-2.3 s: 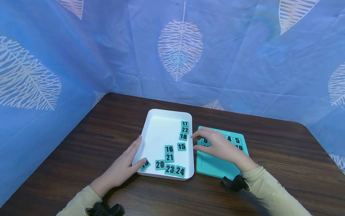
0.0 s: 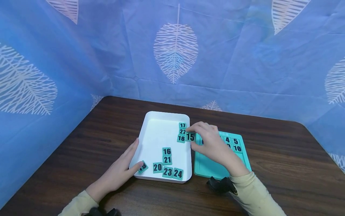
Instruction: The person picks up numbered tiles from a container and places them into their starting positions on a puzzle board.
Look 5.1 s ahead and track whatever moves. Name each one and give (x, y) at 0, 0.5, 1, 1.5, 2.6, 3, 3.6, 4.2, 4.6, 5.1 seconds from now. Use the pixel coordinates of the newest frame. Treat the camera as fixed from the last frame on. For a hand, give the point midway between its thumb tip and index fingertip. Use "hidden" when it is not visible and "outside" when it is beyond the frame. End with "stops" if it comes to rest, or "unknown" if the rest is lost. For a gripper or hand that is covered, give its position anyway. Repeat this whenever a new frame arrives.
teal number tile 15: (190, 137) (229, 142) (243, 154) (239, 156) stops
right hand: (192, 139) (231, 143) (244, 154) (240, 156) (240, 156) (228, 143) (181, 144) (171, 151) (170, 151) (173, 149)

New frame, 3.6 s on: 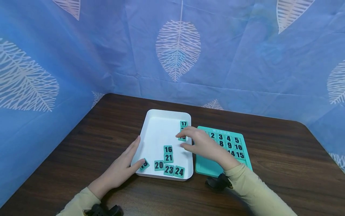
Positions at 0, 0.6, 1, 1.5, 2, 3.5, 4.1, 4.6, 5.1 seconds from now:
teal number tile 16: (168, 149) (168, 149) (168, 150) (170, 146) (197, 141) (205, 156) stops
right hand: (183, 142) (172, 149) (172, 150) (174, 147) (200, 142) (209, 156) (204, 148) (192, 124) (186, 120)

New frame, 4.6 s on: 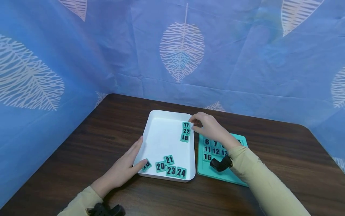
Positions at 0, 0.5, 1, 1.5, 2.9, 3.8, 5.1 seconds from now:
teal number tile 17: (187, 125) (187, 125) (185, 125) (185, 125) (218, 151) (217, 158) (216, 159)
right hand: (195, 126) (189, 121) (186, 123) (186, 126) (217, 151) (218, 159) (216, 160)

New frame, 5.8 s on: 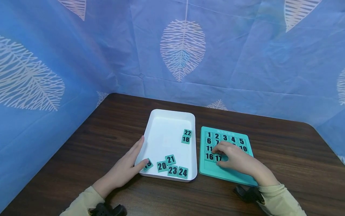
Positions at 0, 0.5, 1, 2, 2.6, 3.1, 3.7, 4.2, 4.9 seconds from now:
teal number tile 18: (186, 140) (186, 140) (186, 140) (185, 140) (185, 139) (198, 138) (222, 153) (229, 160) (228, 160)
right hand: (218, 159) (204, 144) (187, 137) (185, 141) (184, 140) (198, 139) (220, 154) (226, 160) (227, 160)

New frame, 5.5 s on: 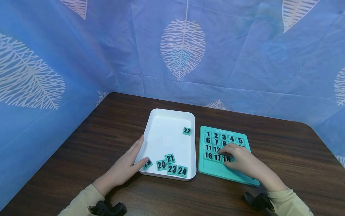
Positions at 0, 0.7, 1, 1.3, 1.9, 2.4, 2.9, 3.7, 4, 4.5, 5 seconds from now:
teal number tile 19: (147, 163) (147, 163) (147, 163) (147, 163) (147, 163) (149, 161) (177, 153) (233, 160) (240, 161) (238, 162) (236, 162)
right hand: (224, 159) (186, 152) (169, 153) (154, 157) (148, 163) (151, 162) (180, 156) (234, 160) (241, 159) (240, 162) (238, 162)

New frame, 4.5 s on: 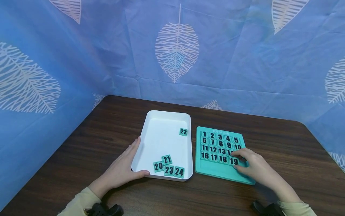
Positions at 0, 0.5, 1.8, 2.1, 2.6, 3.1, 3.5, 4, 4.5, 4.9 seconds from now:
teal number tile 20: (158, 166) (158, 166) (158, 166) (158, 166) (158, 166) (158, 167) (160, 163) (193, 154) (231, 155) (242, 161)
right hand: (236, 161) (234, 161) (219, 154) (191, 155) (161, 164) (159, 168) (162, 165) (194, 155) (231, 155) (242, 161)

